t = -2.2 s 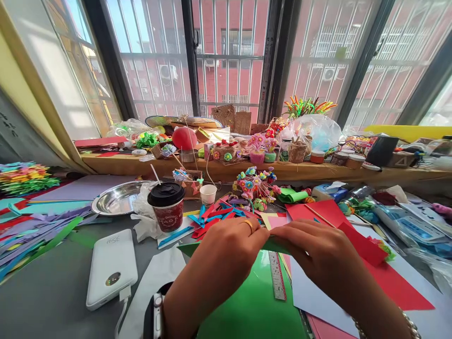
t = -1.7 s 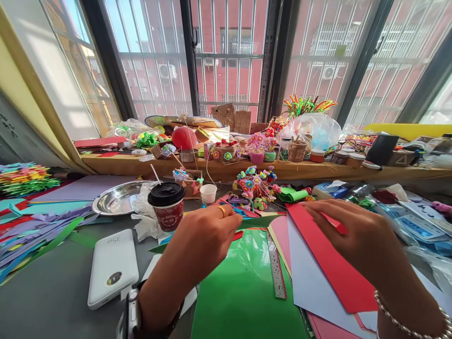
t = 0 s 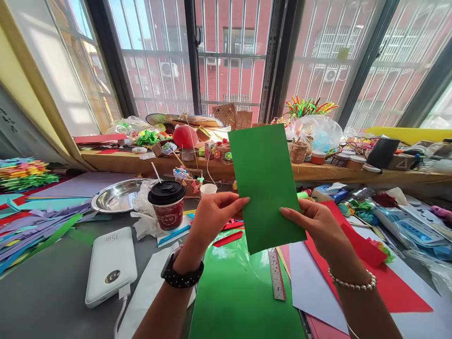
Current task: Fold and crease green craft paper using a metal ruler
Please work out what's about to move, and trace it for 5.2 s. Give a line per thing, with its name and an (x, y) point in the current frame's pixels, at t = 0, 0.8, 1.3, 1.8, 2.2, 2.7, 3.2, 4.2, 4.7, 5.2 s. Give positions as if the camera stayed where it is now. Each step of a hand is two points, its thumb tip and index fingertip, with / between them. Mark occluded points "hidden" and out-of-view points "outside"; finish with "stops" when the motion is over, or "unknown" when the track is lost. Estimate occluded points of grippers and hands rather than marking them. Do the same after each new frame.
folded green craft paper: (267, 187) (275, 178) (273, 188) (268, 184) (271, 196) (294, 177) (272, 179) (250, 178) (271, 188) (279, 193)
left hand: (250, 200)/(248, 205) (260, 220)/(259, 216) (261, 217)/(261, 208) (245, 201)/(243, 201) (243, 199)/(241, 201) (289, 228)/(286, 215) (260, 198)/(271, 215) (257, 195)/(260, 221) (267, 204)/(257, 234) (230, 183)/(231, 178)
right hand: (283, 208)/(278, 204) (280, 208)/(274, 205) (281, 207)/(276, 207) (287, 202)/(287, 208) (287, 203)/(294, 211) (296, 194)/(295, 201) (300, 193)/(303, 195) (304, 191)/(303, 196) (318, 192)/(308, 188) (314, 198)/(310, 192)

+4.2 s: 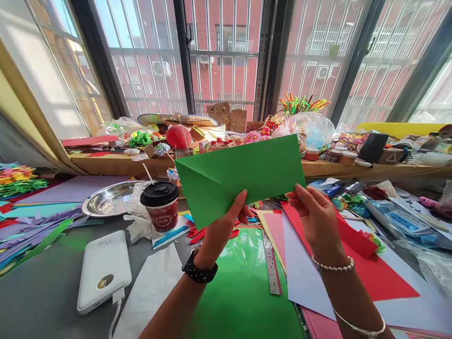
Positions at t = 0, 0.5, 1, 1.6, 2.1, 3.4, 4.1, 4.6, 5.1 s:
folded green craft paper: (242, 176) (263, 185) (271, 190) (259, 199) (271, 212) (266, 225) (269, 249) (226, 219) (253, 247)
left hand: (249, 193)/(252, 218) (259, 202)/(250, 232) (222, 182)/(224, 177) (220, 187)/(221, 181) (232, 193)/(228, 177) (245, 204)/(243, 207) (254, 229)/(259, 226) (200, 211)/(213, 207) (242, 237)/(248, 235)
right hand: (295, 188)/(294, 193) (309, 188)/(299, 185) (305, 194)/(301, 188) (305, 195)/(303, 192) (292, 205)/(292, 205) (288, 199)/(288, 199) (271, 227)/(262, 227) (307, 207)/(299, 207) (262, 236)/(259, 242)

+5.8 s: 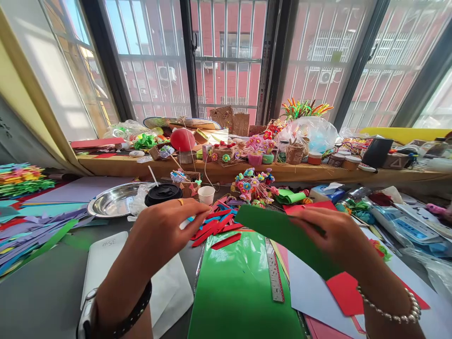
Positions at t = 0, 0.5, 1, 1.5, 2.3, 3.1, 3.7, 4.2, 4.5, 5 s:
folded green craft paper: (290, 235) (276, 213) (255, 215) (254, 222) (255, 192) (255, 214) (266, 221) (261, 219) (265, 222) (272, 239)
left hand: (210, 214)/(212, 212) (254, 212)/(256, 216) (258, 206)/(252, 216) (263, 215)/(246, 219) (209, 195)/(197, 202) (209, 197)/(203, 204) (238, 208)/(238, 201) (249, 200)/(260, 208) (260, 212)/(270, 216) (268, 219)/(274, 222)
right hand: (294, 219)/(288, 221) (292, 196)/(286, 196) (254, 221)/(255, 198) (252, 228)/(245, 206) (308, 194)/(301, 191) (302, 197)/(296, 195) (299, 202)/(295, 201) (266, 223)/(257, 212) (303, 193)/(302, 182) (303, 200)/(298, 196)

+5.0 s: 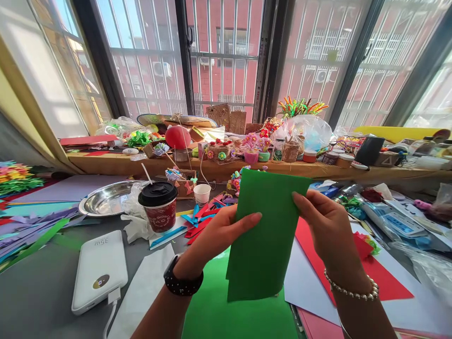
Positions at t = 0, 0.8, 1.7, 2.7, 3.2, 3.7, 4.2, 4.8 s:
folded green craft paper: (266, 235) (277, 264) (241, 229) (257, 226) (269, 234) (263, 245) (228, 220) (223, 279)
left hand: (261, 216)/(268, 219) (257, 219)/(256, 211) (216, 195)/(216, 194) (243, 206)/(246, 202) (228, 208)/(237, 206) (235, 215)/(242, 215) (202, 202)/(207, 205) (212, 231)/(214, 233)
right hand: (295, 197)/(291, 193) (270, 219)/(264, 223) (282, 216)/(274, 219) (268, 213)/(263, 215) (276, 215)/(268, 212) (264, 222)/(256, 220) (279, 206)/(273, 207) (261, 217)/(261, 222)

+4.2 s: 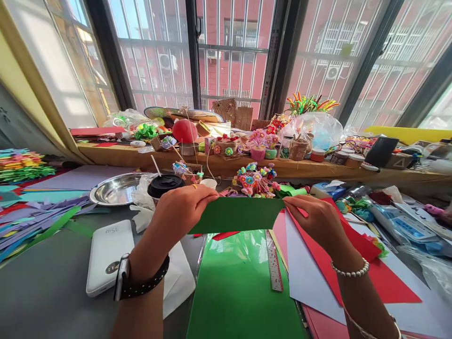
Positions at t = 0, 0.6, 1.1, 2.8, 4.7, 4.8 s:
folded green craft paper: (237, 215) (230, 271) (238, 273) stops
left hand: (212, 195)/(217, 198) (218, 225)/(221, 227) (250, 185)/(247, 181) unknown
right hand: (289, 203)/(282, 203) (268, 213)/(267, 218) (218, 254)/(230, 257) (216, 253)/(228, 259) (224, 252)/(226, 256) (224, 252)/(226, 256)

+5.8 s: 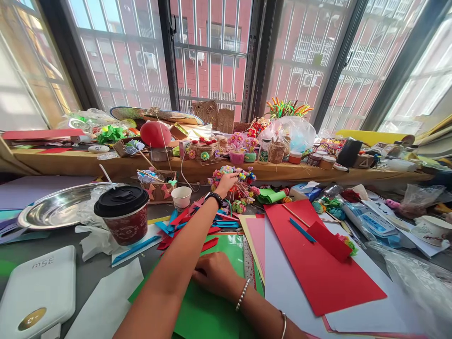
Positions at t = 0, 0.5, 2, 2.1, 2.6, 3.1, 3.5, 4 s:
folded green craft paper: (198, 306) (198, 306) (198, 306) (198, 306) (203, 307) (176, 329) (181, 330) (195, 332)
left hand: (239, 171)/(239, 170) (233, 156)/(236, 155) (235, 181)/(234, 177) (225, 195)/(229, 191) (197, 288)/(210, 266) (193, 272)/(191, 273) (189, 273)/(183, 267) (223, 240)/(222, 231)
right hand: (188, 276)/(197, 278) (186, 276)/(198, 279) (188, 270)/(201, 279) (193, 262)/(203, 273) (244, 261)/(242, 247) (242, 258)/(244, 249) (255, 326)/(247, 269) (247, 327)/(246, 275)

